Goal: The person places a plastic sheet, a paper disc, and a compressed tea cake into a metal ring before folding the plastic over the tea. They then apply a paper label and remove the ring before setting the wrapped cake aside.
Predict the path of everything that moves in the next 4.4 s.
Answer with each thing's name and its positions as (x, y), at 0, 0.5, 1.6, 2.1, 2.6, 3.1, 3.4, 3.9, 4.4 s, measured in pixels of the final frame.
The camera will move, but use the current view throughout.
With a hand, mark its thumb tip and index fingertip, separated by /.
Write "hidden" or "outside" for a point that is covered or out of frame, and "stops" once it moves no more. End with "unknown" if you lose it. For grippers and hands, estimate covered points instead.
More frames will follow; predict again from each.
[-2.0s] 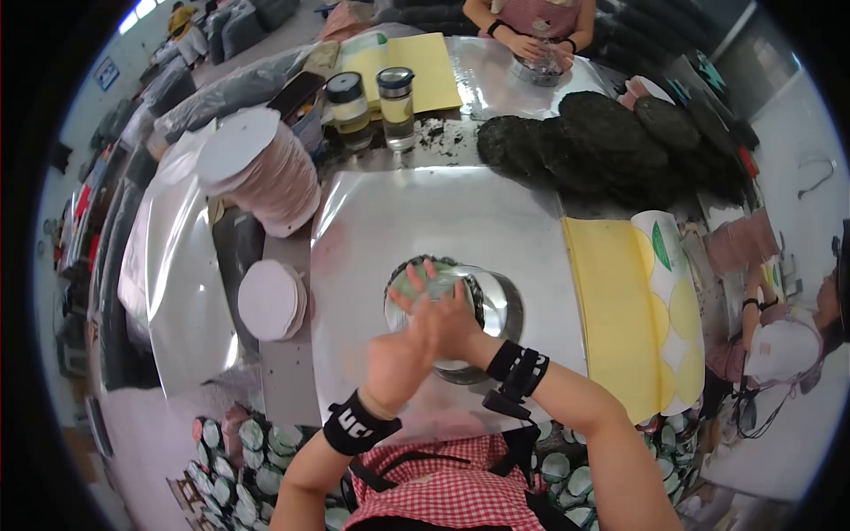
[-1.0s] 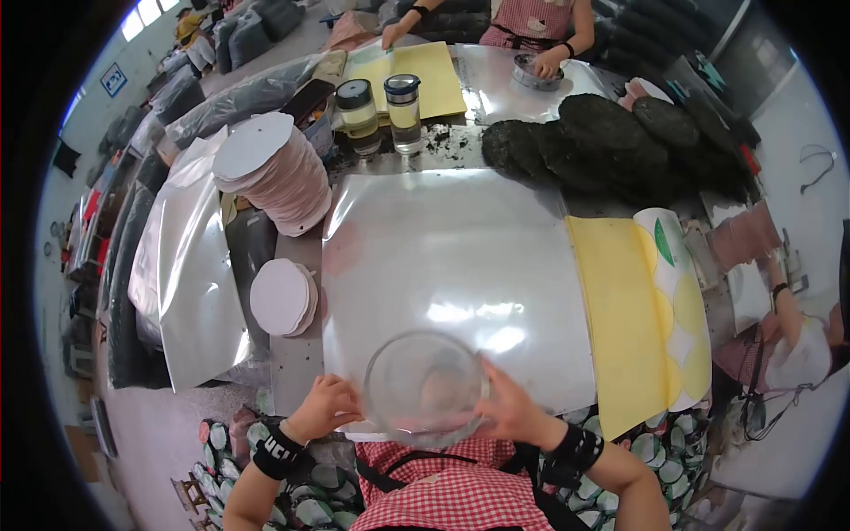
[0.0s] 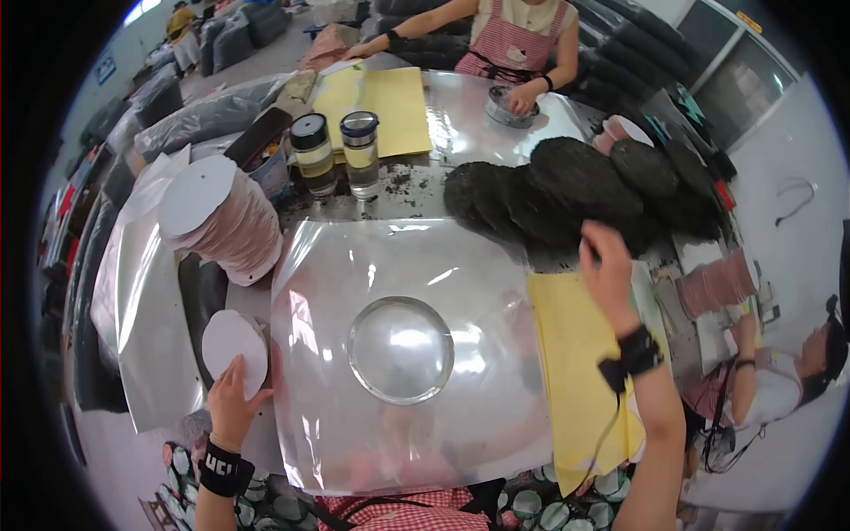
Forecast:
white paper disc: (234, 352) (230, 348) (231, 352) (399, 349) hidden hidden hidden hidden hidden
dark compressed tea cake: (644, 167) (663, 151) (505, 331) (487, 312) (399, 346) (406, 350) (399, 362) stops
left hand: (258, 386)/(238, 359) (253, 381)/(247, 377) (239, 403)/(234, 370) (384, 407)/(393, 392) (386, 368)/(387, 310) (378, 367)/(380, 328) (335, 372)/(332, 351) (335, 396)/(325, 366) (394, 382)/(372, 337)
right hand: (586, 254)/(588, 235) (665, 197)/(672, 188) (552, 371)/(549, 356) (501, 400)/(495, 373) (417, 343)/(421, 313) (416, 371)/(420, 342) (450, 383)/(469, 348) (503, 381)/(522, 340) (404, 372)/(417, 328)

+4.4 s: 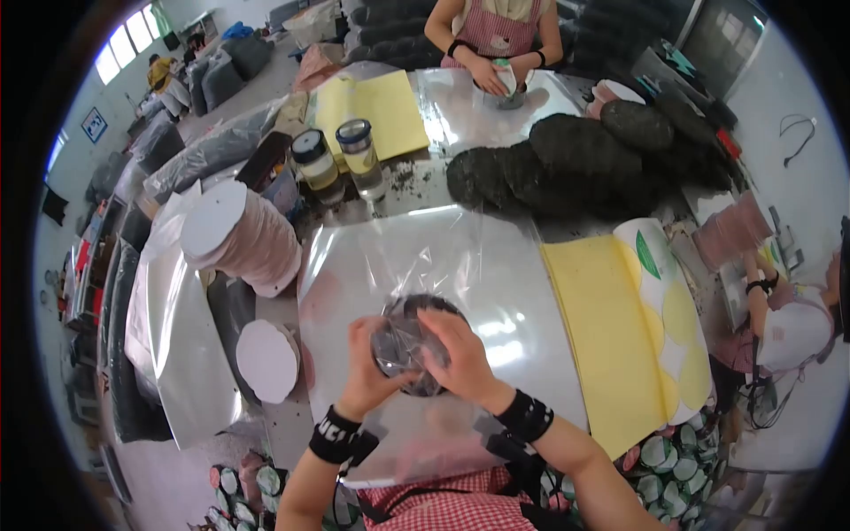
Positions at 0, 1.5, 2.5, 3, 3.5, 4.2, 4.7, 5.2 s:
metal ring: (418, 346) (418, 346) (418, 346) (418, 346) (472, 400) (411, 418) (382, 425) (416, 334)
clear plastic sheet: (422, 339) (431, 355) (430, 346) (429, 353) (428, 345) hidden hidden hidden
clear plastic sheet: hidden (422, 285) (422, 285) (422, 285) (422, 285) (422, 334) (412, 338) (430, 339)
left hand: (417, 363)/(391, 321) (450, 373)/(435, 323) (453, 381)/(450, 343) (370, 364)/(362, 336) (441, 411)/(439, 372) (357, 478)/(349, 470) (340, 452)/(343, 445) (296, 380)/(271, 355)
right hand: (424, 350)/(430, 305) (498, 331)/(496, 324) (436, 398)/(448, 348) (399, 384)/(387, 341) (414, 381)/(409, 333) (447, 450)/(439, 425) (423, 454)/(412, 427) (510, 478)/(506, 459)

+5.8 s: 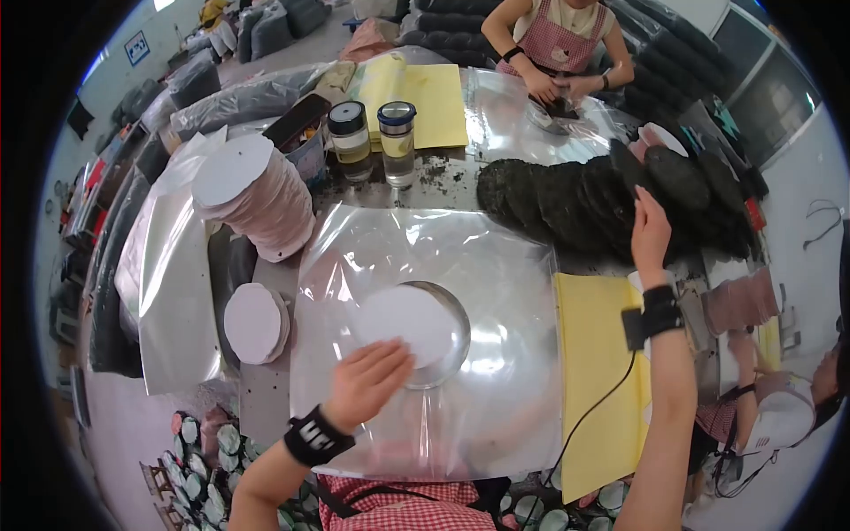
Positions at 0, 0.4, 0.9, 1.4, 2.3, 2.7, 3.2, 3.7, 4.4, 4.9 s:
clear plastic sheet: (425, 341) (425, 341) (425, 341) (420, 349) (416, 333) (418, 327) (418, 318) (419, 336) (412, 343) (414, 343)
dark compressed tea cake: (632, 173) (417, 333) (419, 334) (410, 337) (410, 337) (415, 338) (412, 339) (407, 345) (414, 347) (417, 349)
left hand: (396, 375)/(409, 361) (382, 401)/(391, 389) (400, 358)/(410, 305) (310, 372)/(294, 345) (412, 395)/(405, 345) (395, 361)/(388, 337) (416, 349)/(399, 309) (416, 366)/(412, 333) (422, 373)/(427, 326) (422, 371)/(427, 328)
right hand: (636, 209)/(632, 196) (438, 405)/(428, 375) (429, 327)/(433, 319) (531, 379)/(548, 357) (434, 398)/(463, 340) (408, 339)/(414, 304) (452, 290)/(429, 278) (427, 365)/(423, 354) (625, 402)/(629, 394) (662, 444)/(669, 446)

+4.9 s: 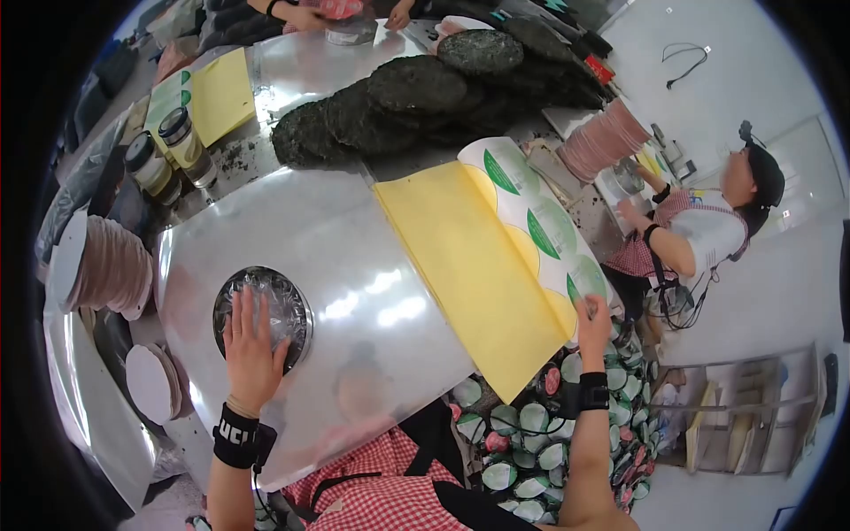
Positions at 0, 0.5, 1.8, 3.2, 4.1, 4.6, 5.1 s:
metal ring: (263, 323) (263, 323) (263, 323) (277, 346) (261, 376) (261, 376) (268, 401)
clear plastic sheet: (266, 320) (260, 320) (237, 328) (209, 377) hidden hidden hidden
dark compressed tea cake: (263, 323) (257, 323) (238, 328) (210, 376) hidden hidden hidden
round green and white label: (587, 287) (631, 328) (241, 326) (207, 378) hidden hidden hidden
left hand: (280, 341)/(261, 298) (283, 343)/(259, 296) (210, 342)/(192, 318) (179, 384)/(173, 370) (253, 476)/(246, 465) (287, 478)/(284, 471) (263, 472)/(258, 464)
right hand: (577, 302)/(588, 301) (650, 350)/(657, 354) (249, 356)/(226, 315) (303, 330)/(293, 312) (458, 261)/(460, 261) (460, 285)/(458, 268) (321, 428)/(295, 392)

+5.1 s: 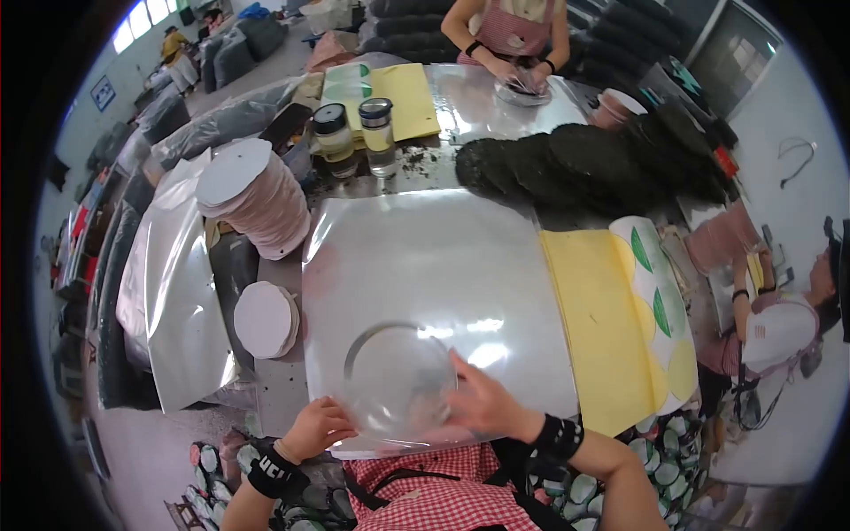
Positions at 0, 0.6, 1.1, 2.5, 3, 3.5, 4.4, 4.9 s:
metal ring: (401, 380) (422, 310) stops
clear plastic sheet: (436, 316) (434, 319) (430, 317) (430, 317) (430, 317) (427, 319) (420, 297) (434, 311)
dark compressed tea cake: (592, 155) (592, 155) (590, 152) (423, 304) (419, 300) (419, 300) (412, 306) (424, 318)
left hand: (352, 439)/(351, 431) (308, 371)/(297, 350) (274, 350)/(272, 327) (406, 336)/(400, 272) (362, 319)/(345, 285) (355, 346)/(343, 317) (420, 332)/(411, 317) (435, 329)/(416, 289)
right hand: (441, 418)/(434, 379) (474, 440)/(464, 422) (591, 179)/(593, 158) (428, 323)/(430, 270) (452, 316)/(459, 280) (536, 317)/(551, 291) (420, 292)/(450, 248) (479, 283)/(485, 257)

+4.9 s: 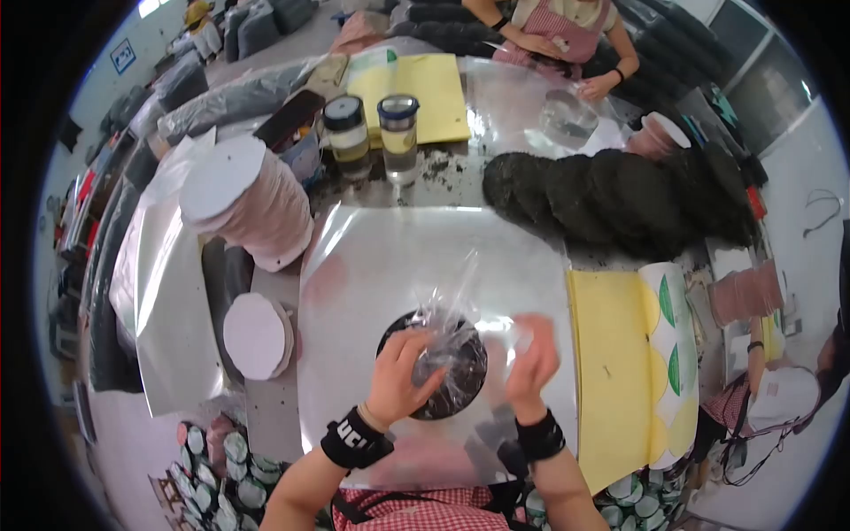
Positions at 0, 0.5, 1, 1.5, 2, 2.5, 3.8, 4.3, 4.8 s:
metal ring: (432, 364) (432, 364) (432, 364) (432, 364) (432, 364) (432, 364) (429, 417) (363, 485) (432, 349)
clear plastic sheet: (442, 345) (435, 357) (421, 360) (418, 360) (433, 356) (439, 359) hidden hidden hidden
round green and white label: (683, 368) (683, 368) (683, 368) (684, 367) (513, 388) (426, 372) hidden hidden hidden
clear plastic sheet: hidden (440, 322) (440, 322) (440, 322) (440, 322) (440, 322) (431, 341) (433, 340) (440, 348)
left hand: (443, 379)/(426, 335) (438, 371)/(437, 356) (450, 392)/(450, 346) (452, 390)/(454, 348) (453, 389)/(453, 349) (437, 389)/(442, 350) (337, 475)/(332, 470) (315, 431)/(312, 428) (279, 373)/(261, 344)
right hand: (500, 344)/(510, 315) (436, 371)/(435, 360) (457, 393)/(459, 373) (678, 380)/(679, 382) (497, 410)/(526, 368) (422, 376)/(433, 318) (448, 450)/(445, 417) (409, 509)/(411, 496) (469, 515)/(460, 503)

